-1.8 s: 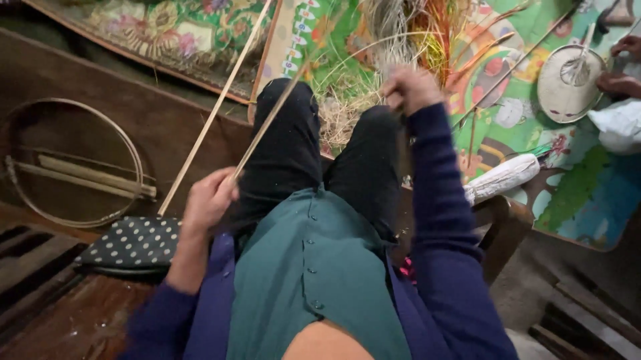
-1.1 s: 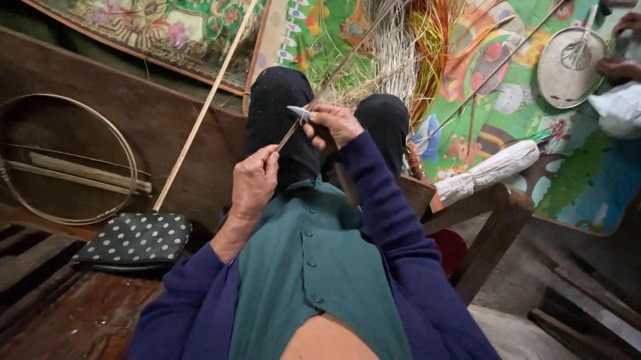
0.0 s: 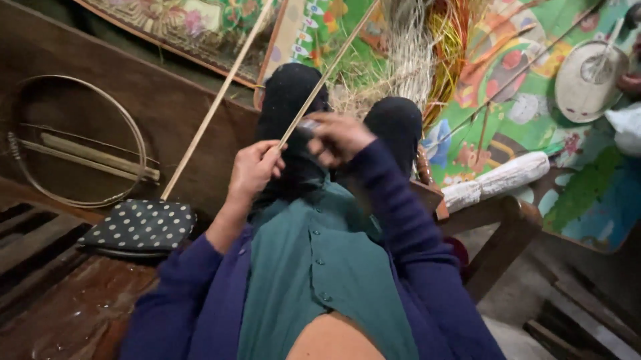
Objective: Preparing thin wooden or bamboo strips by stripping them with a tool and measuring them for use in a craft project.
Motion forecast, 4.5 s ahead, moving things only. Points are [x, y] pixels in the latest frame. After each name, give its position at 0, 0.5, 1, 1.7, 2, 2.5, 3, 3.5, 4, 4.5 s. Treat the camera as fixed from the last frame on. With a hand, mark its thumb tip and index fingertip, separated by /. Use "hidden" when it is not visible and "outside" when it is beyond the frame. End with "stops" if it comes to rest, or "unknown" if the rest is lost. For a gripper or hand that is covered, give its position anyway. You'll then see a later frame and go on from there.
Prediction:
short thin bamboo strip: [327, 74] [349, 95] [325, 103] [275, 89] [244, 92] [379, 94] [354, 97] [351, 107] [338, 74] [353, 82]
curved knife with wooden handle: [335, 155] [364, 136] [366, 120] [379, 134] [360, 142] [402, 120] [347, 165] [388, 123] [350, 156] [349, 153]
left hand: [276, 150]/[283, 147] [272, 168]/[278, 163] [254, 177]/[259, 171] [188, 51]/[186, 51] [303, 85]/[303, 87] [308, 155]/[319, 150] [316, 152]/[320, 144] [296, 169]/[300, 160] [293, 153]/[302, 152] [299, 160]/[307, 154]
right hand: [319, 128]/[310, 115] [347, 100]/[347, 100] [351, 75]/[351, 75] [372, 87]/[369, 86] [360, 98]/[354, 83] [400, 76]/[396, 77] [329, 130]/[325, 126] [378, 79]/[379, 84] [341, 119]/[334, 116] [329, 120]/[326, 120]

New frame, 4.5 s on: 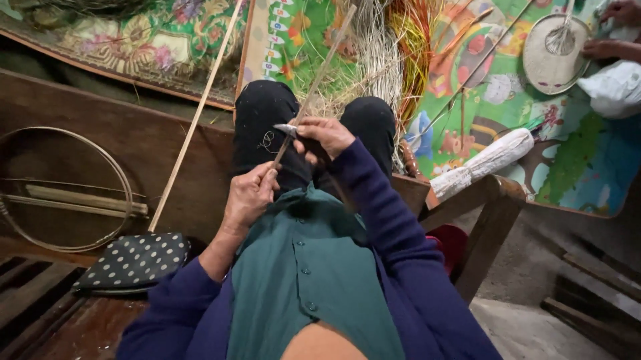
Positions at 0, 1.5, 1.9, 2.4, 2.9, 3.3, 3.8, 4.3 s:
short thin bamboo strip: [314, 89] [302, 135] [292, 149] [329, 123] [336, 118] [327, 134] [325, 119] [324, 124]
curved knife with wooden handle: [322, 158] [342, 150] [352, 132] [346, 152] [344, 159] [358, 148] [343, 160] [339, 167]
left hand: [273, 172]/[280, 165] [252, 207]/[262, 193] [242, 213]/[251, 196] [312, 138]/[317, 130] [317, 138]/[322, 133] [289, 170]/[299, 167] [316, 132]/[317, 135] [312, 140]/[312, 149]
right hand: [298, 129]/[294, 129] [320, 121]/[321, 122] [337, 101]/[333, 98] [336, 125]/[328, 118] [330, 131]/[325, 122] [345, 117]/[341, 113] [327, 130]/[324, 127] [325, 136]/[314, 120]

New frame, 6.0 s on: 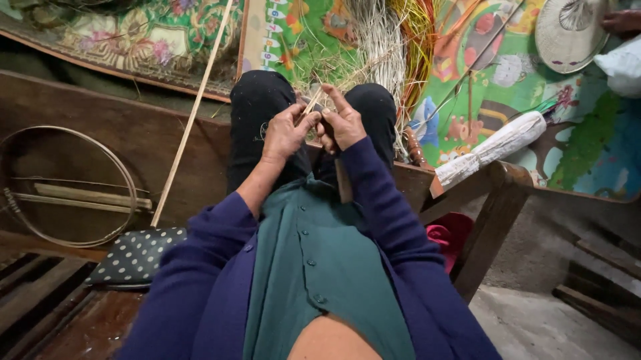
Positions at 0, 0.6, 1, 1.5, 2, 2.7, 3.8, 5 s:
short thin bamboo strip: [309, 106] [313, 107] [300, 109] [308, 114] [311, 113] [309, 115] [314, 109] [322, 112]
left hand: [318, 117]/[310, 117] [321, 113]/[314, 116] [300, 113]/[300, 106] [306, 127]/[313, 122] [314, 124]/[316, 125] [313, 119]/[311, 133] [318, 113]/[320, 111] [321, 112]/[324, 115]
right hand: [325, 111]/[327, 84] [332, 111]/[330, 92] [341, 113]/[338, 101] [315, 124]/[309, 101] [316, 122]/[309, 103] [316, 119]/[312, 102] [328, 110]/[323, 92] [331, 112]/[324, 95]

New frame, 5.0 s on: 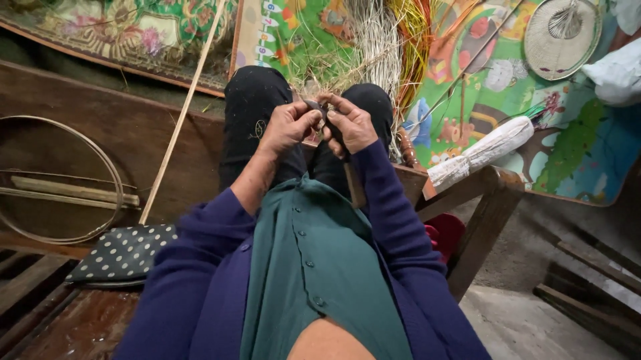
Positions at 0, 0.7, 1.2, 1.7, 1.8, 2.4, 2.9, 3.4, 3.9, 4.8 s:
short thin bamboo strip: [320, 112] [316, 112] [320, 112] [314, 97] [314, 85] [308, 100] [312, 98] [330, 100] [331, 97] [322, 97]
curved knife with wooden handle: [343, 150] [345, 148] [351, 149] [361, 135] [359, 139] [328, 144] [328, 144] [348, 148] [350, 148] [404, 204]
left hand: [319, 112]/[322, 115] [323, 111]/[319, 125] [330, 111]/[325, 121] [315, 101]/[317, 97] [309, 101]/[316, 91] [310, 103]/[311, 115] [325, 103]/[324, 104] [339, 104]/[336, 99] [335, 100]/[336, 98] [323, 101]/[331, 92]
right hand: [330, 112]/[323, 95] [334, 112]/[324, 99] [337, 113]/[327, 103] [353, 96]/[345, 78] [351, 99]/[345, 77] [322, 106]/[318, 87] [328, 106]/[322, 90] [348, 109]/[344, 93] [347, 107]/[340, 91] [403, 195]/[405, 192]

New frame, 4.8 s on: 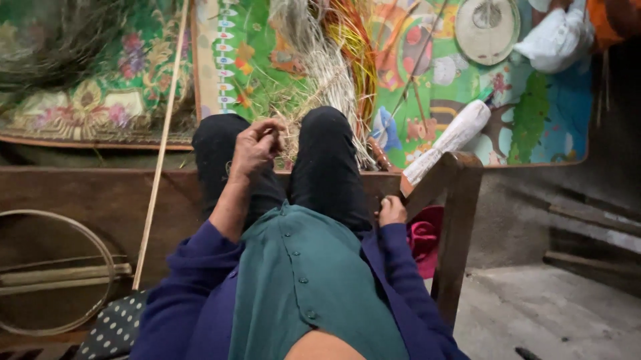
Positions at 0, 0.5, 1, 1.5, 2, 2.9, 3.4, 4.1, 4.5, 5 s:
short thin bamboo strip: [277, 130] [288, 131] [289, 136] [283, 145] [288, 141] [295, 144] [295, 153] [329, 88] [296, 104] [260, 124]
left hand: [279, 133]/[284, 124] [286, 131]/[292, 125] [284, 142]/[285, 119] [280, 145]/[285, 147] [288, 139]/[285, 144] [294, 147]/[292, 150] [295, 159]/[291, 158] [294, 160]/[296, 148] [263, 103]/[258, 90] [262, 133]/[257, 122]
right hand: [382, 200]/[383, 196] [379, 205]/[387, 195] [300, 143]/[299, 133] [290, 136]/[288, 131] [294, 138]/[291, 136] [298, 136]/[295, 134] [304, 151]/[294, 143] [391, 92]/[383, 89] [315, 151]/[315, 147] [274, 185]/[272, 180]

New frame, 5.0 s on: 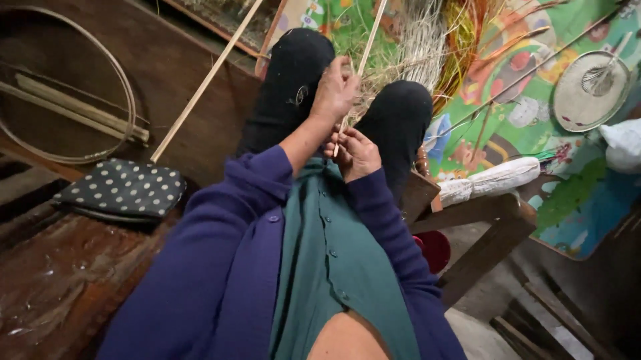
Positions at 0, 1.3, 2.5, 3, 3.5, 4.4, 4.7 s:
short thin bamboo strip: [362, 68] [86, 132] [76, 124] stops
curved knife with wooden handle: hidden hidden hidden hidden [451, 211] [584, 199] [588, 203]
long pale bamboo strip: [230, 45] [230, 45] [283, 40] hidden hidden [405, 182] [406, 194]
left hand: [355, 78]/[354, 63] [58, 122]/[31, 125] [257, 132]/[262, 118] unknown
right hand: [338, 136]/[338, 130] [391, 123]/[386, 122] [390, 218]/[403, 216] [396, 220]/[404, 220] [452, 202]/[448, 197] [574, 194]/[566, 180] [580, 204]/[561, 193]

